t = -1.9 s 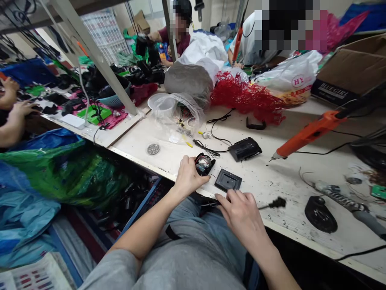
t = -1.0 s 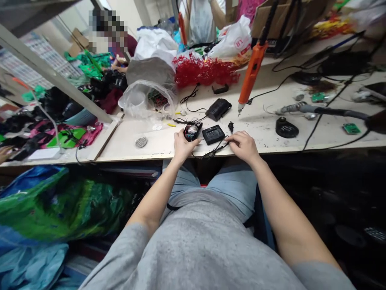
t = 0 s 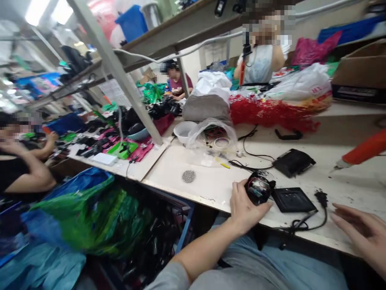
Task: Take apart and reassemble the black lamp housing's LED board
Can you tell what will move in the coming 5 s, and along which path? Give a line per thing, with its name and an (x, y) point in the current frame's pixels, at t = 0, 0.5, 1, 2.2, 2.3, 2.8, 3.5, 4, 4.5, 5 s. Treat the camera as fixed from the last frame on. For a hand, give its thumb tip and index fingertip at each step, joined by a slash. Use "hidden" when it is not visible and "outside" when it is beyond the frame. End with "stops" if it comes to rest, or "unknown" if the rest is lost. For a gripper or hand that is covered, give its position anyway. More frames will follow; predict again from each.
black lamp housing: (259, 188) (254, 186) (255, 186) (254, 182) (255, 182) (255, 182) (255, 176) (257, 175) stops
white LED board: (259, 186) (256, 184) (256, 183) (257, 182) (257, 182) (258, 182) (254, 180) stops
left hand: (268, 204)/(248, 180) (265, 200)/(246, 177) (265, 197)/(245, 177) (266, 200)/(243, 174) (267, 200)/(243, 174) (266, 200)/(245, 175) (259, 194)/(245, 170) stops
right hand: (329, 214)/(331, 211) (329, 210)/(332, 208) (329, 211)/(329, 209) (267, 181)/(269, 186) (268, 180)/(269, 186) (267, 181)/(269, 187) (259, 173)/(260, 175) (259, 173)/(261, 177) (262, 179)/(262, 183) (261, 178)/(259, 184)

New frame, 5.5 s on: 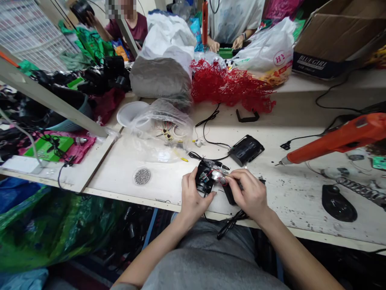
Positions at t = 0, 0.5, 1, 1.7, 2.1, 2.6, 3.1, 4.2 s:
white LED board: (219, 176) (242, 190) (233, 192) (233, 192) (232, 191) (233, 193) stops
black perforated disc: (221, 169) (246, 184) (240, 193) stops
orange electric screwdriver: (339, 139) (339, 139) (339, 139) (339, 139) (336, 136) (352, 185) hidden (333, 212)
left hand: (211, 189)/(197, 167) (208, 187)/(205, 172) (208, 185)/(206, 181) (235, 202)/(239, 181) (233, 200)/(241, 180) (237, 201)/(241, 185) (238, 201)/(239, 189) (238, 203)/(242, 187)
right hand: (229, 177)/(226, 180) (253, 192)/(253, 196) (250, 206)/(241, 205) (261, 203)/(251, 201) (308, 140)/(337, 123) outside/(294, 150) unknown

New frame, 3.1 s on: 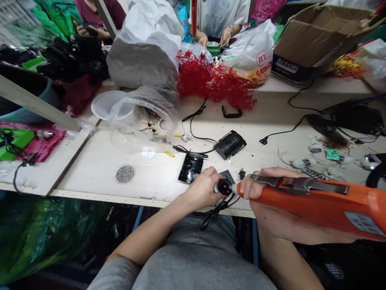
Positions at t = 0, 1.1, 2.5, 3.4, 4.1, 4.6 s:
black perforated disc: (224, 187) (224, 187) (166, 168) (155, 173) stops
orange electric screwdriver: hidden (300, 198) (336, 204) (332, 191) (306, 180) (304, 182)
left hand: (221, 193)/(223, 182) (222, 195)/(226, 180) (172, 172)/(165, 162) (161, 175)/(153, 168) (161, 176)/(154, 168) (224, 194)/(220, 174)

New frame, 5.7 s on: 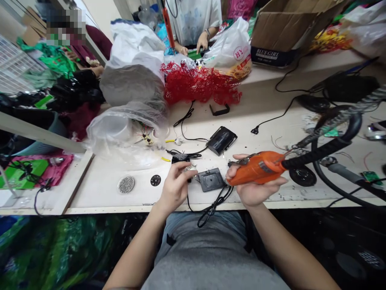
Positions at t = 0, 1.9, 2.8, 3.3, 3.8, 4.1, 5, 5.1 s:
white LED board: (194, 175) (209, 181) (208, 178) (209, 180) (210, 179) (213, 180) stops
orange electric screwdriver: (256, 169) (251, 139) (254, 130) (254, 130) (254, 130) (248, 123) (224, 154) (225, 155)
left hand: (186, 175)/(197, 172) (203, 186)/(206, 175) (201, 187)/(205, 171) (202, 188)/(206, 178) (206, 186)/(207, 169) (216, 190)/(215, 170) (214, 182)/(215, 173) (214, 181)/(215, 173)
right hand: (286, 176)/(236, 158) (258, 154)/(255, 140) (212, 179)/(202, 176) (217, 177)/(207, 178) (279, 140)/(333, 118) (235, 131)/(253, 117) (272, 165)/(217, 150) (277, 166)/(217, 152)

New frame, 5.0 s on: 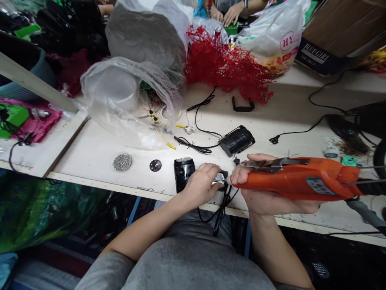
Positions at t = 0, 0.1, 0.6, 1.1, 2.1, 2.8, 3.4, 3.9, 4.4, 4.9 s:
orange electric screwdriver: (296, 179) (291, 178) (286, 175) (316, 184) (246, 168) (231, 148) (297, 161) (279, 164) (267, 160) (313, 162)
left hand: (219, 182)/(222, 174) (219, 182)/(223, 174) (219, 181)/(222, 167) (215, 180)/(217, 165) (216, 179)/(218, 170) (217, 179)/(212, 165) (217, 180)/(214, 168) (219, 181)/(219, 172) stops
right hand: (338, 203)/(251, 157) (346, 206)/(249, 159) (323, 195)/(240, 163) (371, 214)/(257, 161) (272, 178)/(214, 163) (264, 147)/(197, 153) (357, 163)/(226, 155) (348, 168)/(236, 165) (326, 162)/(232, 167) (377, 174)/(253, 150)

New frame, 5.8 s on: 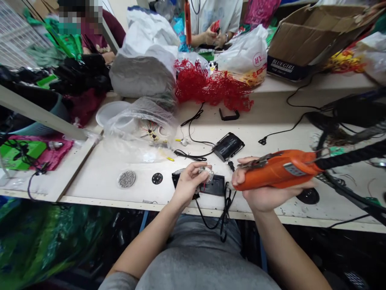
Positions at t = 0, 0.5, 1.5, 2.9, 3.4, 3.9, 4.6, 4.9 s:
white LED board: (206, 174) (200, 171) (214, 188) hidden hidden (214, 183) stops
black perforated disc: (157, 178) (157, 178) hidden (155, 180) (156, 175) (153, 175) (201, 178) (205, 181)
orange electric screwdriver: (277, 171) (272, 143) (272, 143) (272, 143) (272, 143) (272, 143) (350, 175) (361, 206)
left hand: (210, 171)/(207, 165) (201, 167)/(200, 165) (173, 169)/(175, 166) (156, 185)/(156, 177) (159, 180)/(159, 168) (160, 180)/(155, 169) (206, 188)/(200, 168) (207, 186)/(203, 172)

